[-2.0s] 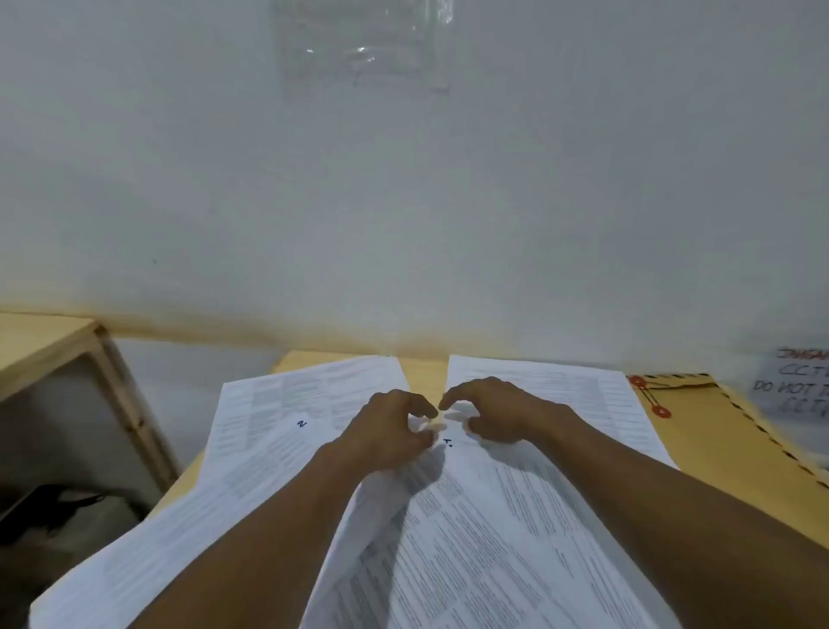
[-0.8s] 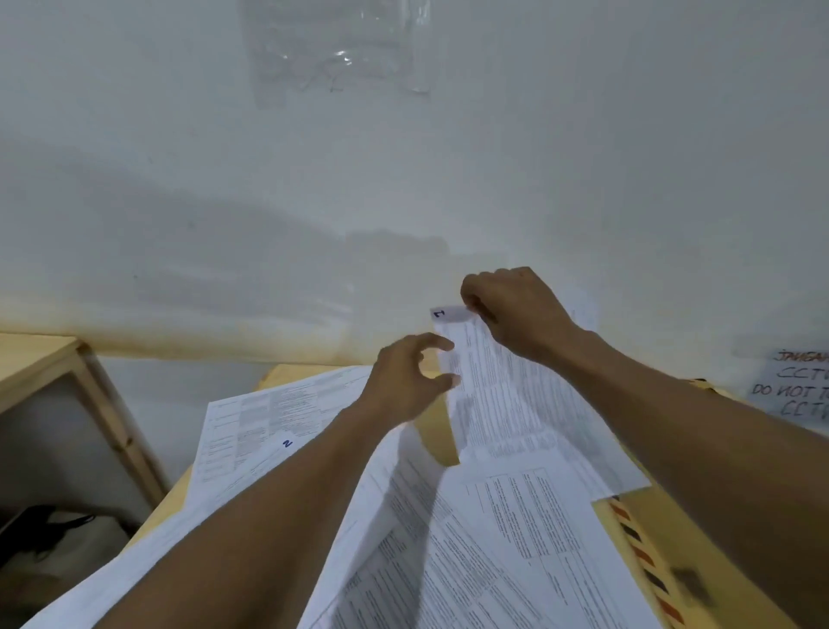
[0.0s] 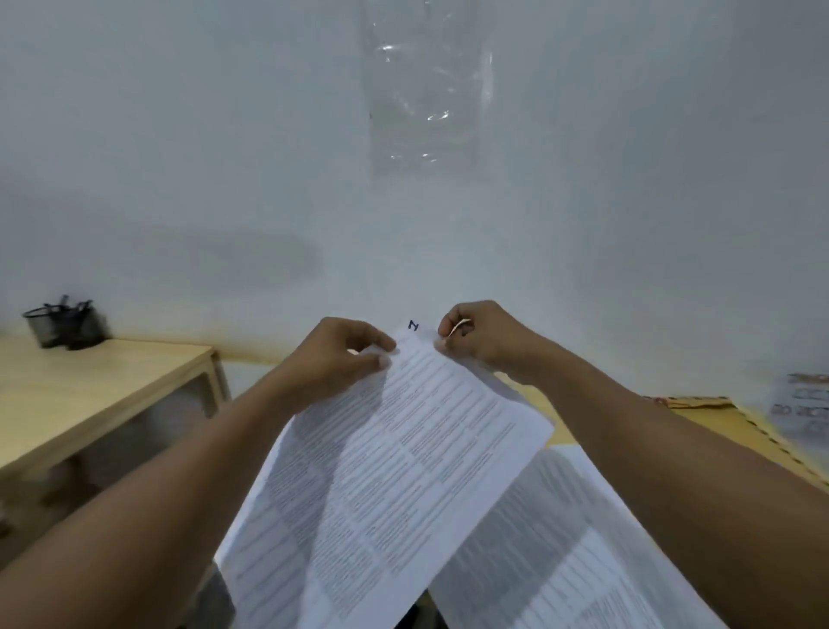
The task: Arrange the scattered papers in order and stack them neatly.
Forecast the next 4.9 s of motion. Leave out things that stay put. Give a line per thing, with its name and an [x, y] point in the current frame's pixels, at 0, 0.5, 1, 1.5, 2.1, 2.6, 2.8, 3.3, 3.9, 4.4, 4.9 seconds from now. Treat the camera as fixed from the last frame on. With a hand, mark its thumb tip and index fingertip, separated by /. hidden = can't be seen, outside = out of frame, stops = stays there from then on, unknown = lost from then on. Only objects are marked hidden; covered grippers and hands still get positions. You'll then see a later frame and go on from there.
printed sheet numbered 1: [376, 486] [306, 587] [318, 583] [313, 583] [317, 593] [310, 565] [304, 564] [295, 582] [286, 586] [276, 606] [326, 593]
printed sheet numbered 2: [355, 436] [355, 436] [368, 443] [365, 444] [367, 447] [350, 433] [350, 626] outside outside hidden hidden
printed sheet numbered 3: [538, 558] [538, 558] [538, 558] [538, 558] [538, 558] [538, 558] [538, 558] [538, 558] [538, 558] [462, 556] [500, 552]
left hand: [387, 359]/[395, 352] [316, 477]/[323, 467] [329, 472]/[337, 462] [323, 478]/[330, 470] [326, 490]/[332, 484] [320, 465]/[324, 456] [316, 460]/[320, 452] [308, 475]/[311, 471] [299, 480]/[295, 472] [286, 509]/[298, 493] [329, 493]/[339, 480]
right hand: [437, 344]/[445, 342] [397, 473]/[414, 449] [402, 464]/[412, 435] [398, 465]/[415, 432] [402, 465]/[417, 437] [395, 464]/[399, 420] [403, 473]/[381, 458] [395, 473]/[384, 468] [370, 482]/[377, 477] [443, 478]/[441, 470] [473, 488]/[478, 462]

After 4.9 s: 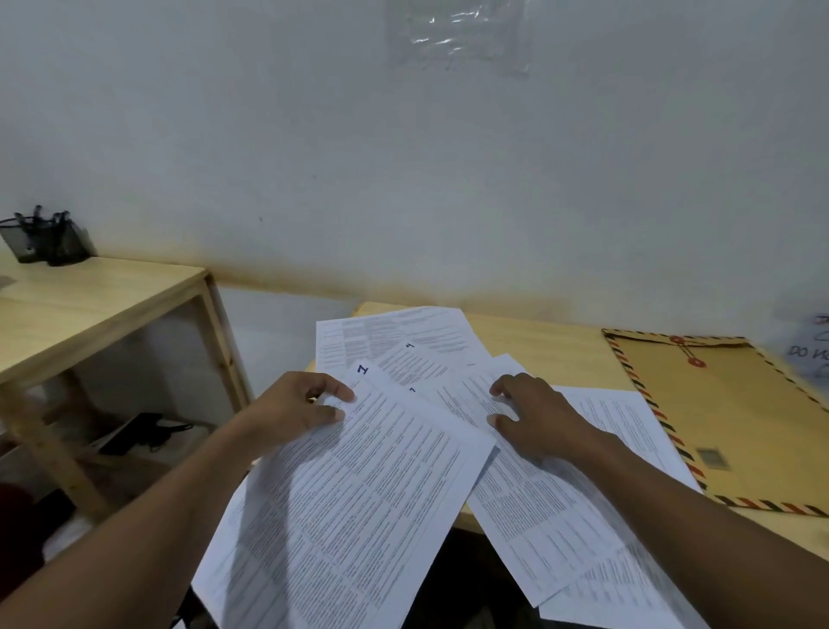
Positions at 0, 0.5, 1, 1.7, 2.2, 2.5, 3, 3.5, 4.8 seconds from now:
printed sheet numbered 1: [343, 506] [316, 512] [346, 490] [375, 487] [388, 476] [426, 441] [441, 442] [418, 450] [350, 491]
printed sheet numbered 3: [521, 473] [506, 461] [517, 470] [528, 484] [539, 484] [541, 455] [571, 371] [474, 318] hidden
left hand: [342, 414]/[352, 401] [320, 422]/[331, 415] [349, 402]/[352, 395] [371, 402]/[376, 393] [381, 394]/[387, 384] [411, 356]/[414, 347] [437, 351]/[440, 341] [413, 361]/[424, 353] [352, 387]/[358, 357]
right hand: [489, 414]/[493, 389] [484, 405]/[489, 390] [450, 397]/[451, 367] [453, 397]/[446, 370] [457, 383]/[464, 370] [472, 319]/[476, 316] [496, 314]/[513, 336] [470, 336]/[488, 366] [418, 399]/[389, 388]

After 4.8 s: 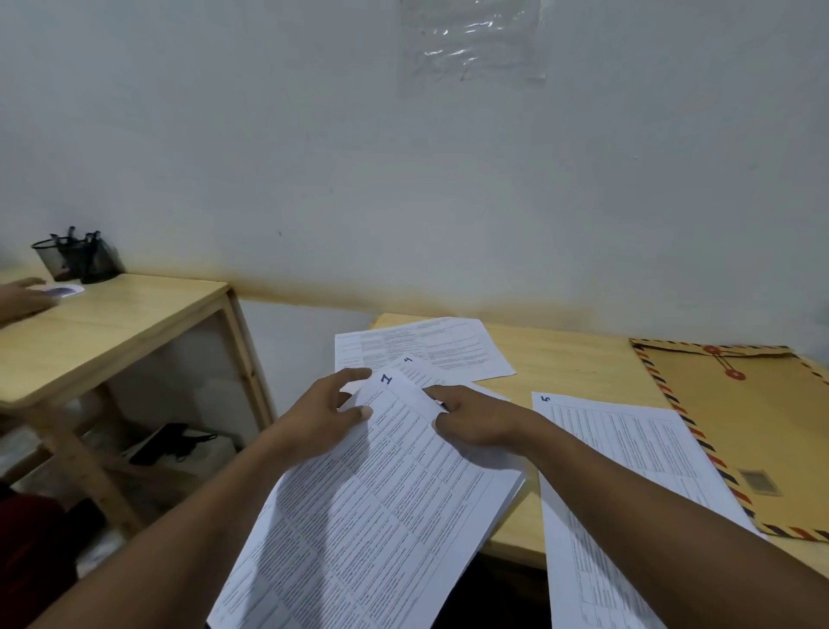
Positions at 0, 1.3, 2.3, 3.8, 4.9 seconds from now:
printed sheet numbered 1: [369, 512] [397, 486] [379, 506] [450, 475] [472, 468]
printed sheet numbered 4: [421, 372] [457, 361] hidden hidden hidden
printed sheet numbered 5: [641, 499] [641, 499] [641, 499] [646, 496] [627, 424]
left hand: [370, 405]/[375, 373] [396, 377]/[397, 386] [367, 420]/[373, 395] [449, 372]/[458, 346] [472, 355]/[485, 331]
right hand: [438, 417]/[408, 405] [474, 385]/[470, 379] [431, 421]/[427, 426] [564, 418]/[558, 386] [535, 352]/[522, 355]

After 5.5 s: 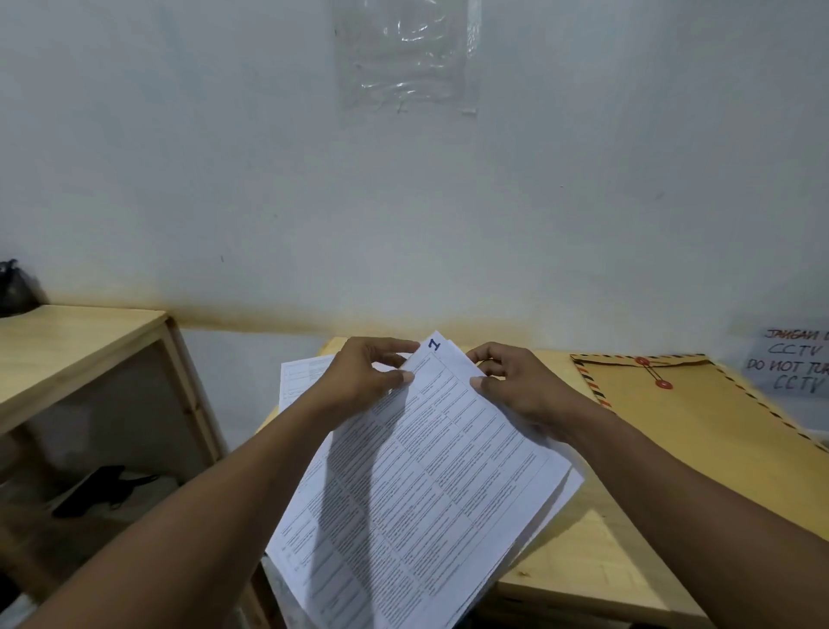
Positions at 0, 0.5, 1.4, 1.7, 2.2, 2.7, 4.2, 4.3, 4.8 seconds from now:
printed sheet numbered 1: [417, 482] [408, 503] [305, 562] [306, 549] [324, 526] [341, 520] [410, 496] [409, 494] [430, 488]
printed sheet numbered 6: [311, 376] [311, 376] [311, 376] [309, 402] [357, 412] [381, 409] hidden hidden hidden
left hand: [409, 372]/[422, 345] [395, 405]/[406, 377] [279, 473]/[289, 448] [277, 465]/[284, 439] [309, 425]/[319, 401] [335, 416]/[346, 394] [400, 397]/[411, 378] [399, 392]/[411, 375] [425, 399]/[433, 381]
right hand: [476, 378]/[465, 371] [466, 395]/[441, 388] [393, 436]/[385, 415] [395, 437]/[391, 422] [413, 421]/[427, 405] [434, 452]/[438, 427] [467, 412]/[467, 413] [469, 406]/[470, 410] [501, 407]/[499, 410]

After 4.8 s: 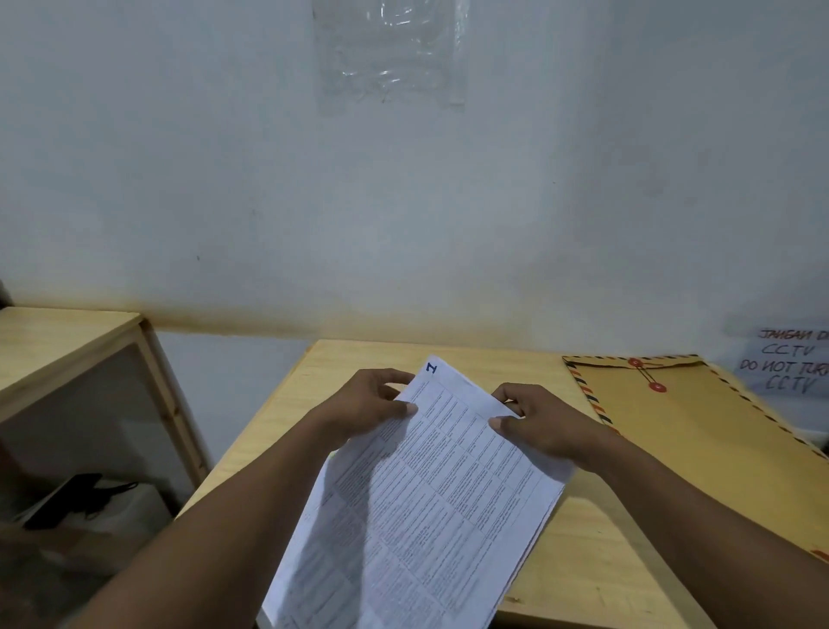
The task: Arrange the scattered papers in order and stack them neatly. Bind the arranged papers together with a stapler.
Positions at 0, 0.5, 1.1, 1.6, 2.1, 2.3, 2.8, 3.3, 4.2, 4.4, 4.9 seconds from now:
printed sheet numbered 1: [417, 503] [434, 493] [436, 492] [446, 491] [440, 479] [424, 466] [422, 463] [428, 479] [494, 503] [514, 517] [583, 610]
left hand: [412, 408]/[420, 387] [428, 395]/[434, 381] [433, 402]/[438, 398] [432, 388]/[438, 395] [425, 377]/[433, 380] [409, 361]/[418, 359] [397, 346]/[407, 350] [420, 367]/[430, 375] [494, 376]/[496, 360] [515, 384]/[514, 364] [599, 451]/[602, 431]
right hand: [491, 416]/[490, 420] [510, 405]/[495, 403] [485, 371]/[468, 370] [499, 375]/[474, 374] [501, 362]/[482, 358] [525, 381]/[518, 389] [522, 393]/[521, 369] [490, 342]/[473, 335] [545, 367]/[529, 362] [570, 378]/[552, 372] [749, 528]/[711, 503]

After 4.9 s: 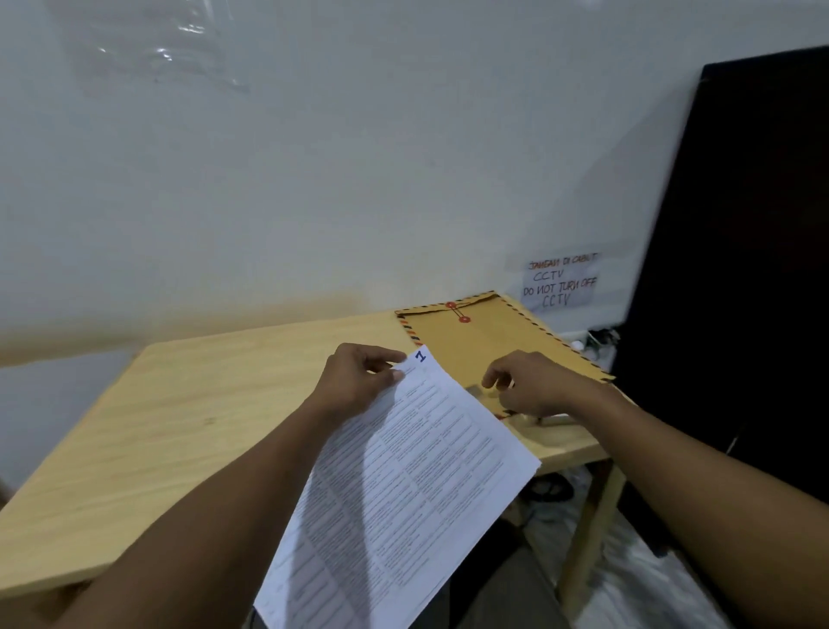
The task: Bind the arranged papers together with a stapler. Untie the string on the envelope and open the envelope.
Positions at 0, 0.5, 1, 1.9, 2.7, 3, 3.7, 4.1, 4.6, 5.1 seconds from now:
printed sheet numbered 1: [395, 486] [425, 495] [370, 462] [329, 451] [304, 417] [310, 414] [285, 418] stops
silver and yellow stapler: [554, 419] [564, 426] [420, 319] [343, 296] [294, 326] [289, 332] [298, 332] stops
brown string-tie envelope with striped border: [492, 348] [492, 348] [492, 348] [492, 348] [492, 348] [492, 348] [500, 382] [488, 439] [500, 449] [508, 450]
left hand: [401, 370]/[404, 355] [429, 377]/[431, 360] [359, 350]/[361, 334] [298, 348]/[296, 331] [230, 372]/[242, 359] [241, 371]/[244, 364] [423, 362]/[422, 343] [427, 364]/[416, 343] [426, 352]/[414, 340] [425, 353]/[413, 347]
right hand: [503, 395]/[484, 386] [533, 392]/[544, 394] [426, 298]/[422, 313] [337, 292]/[350, 295] [305, 335]/[298, 330] [300, 337]/[291, 328] [445, 369]/[449, 356] [447, 365]/[447, 360] [457, 329]/[455, 332] [429, 319]/[428, 329]

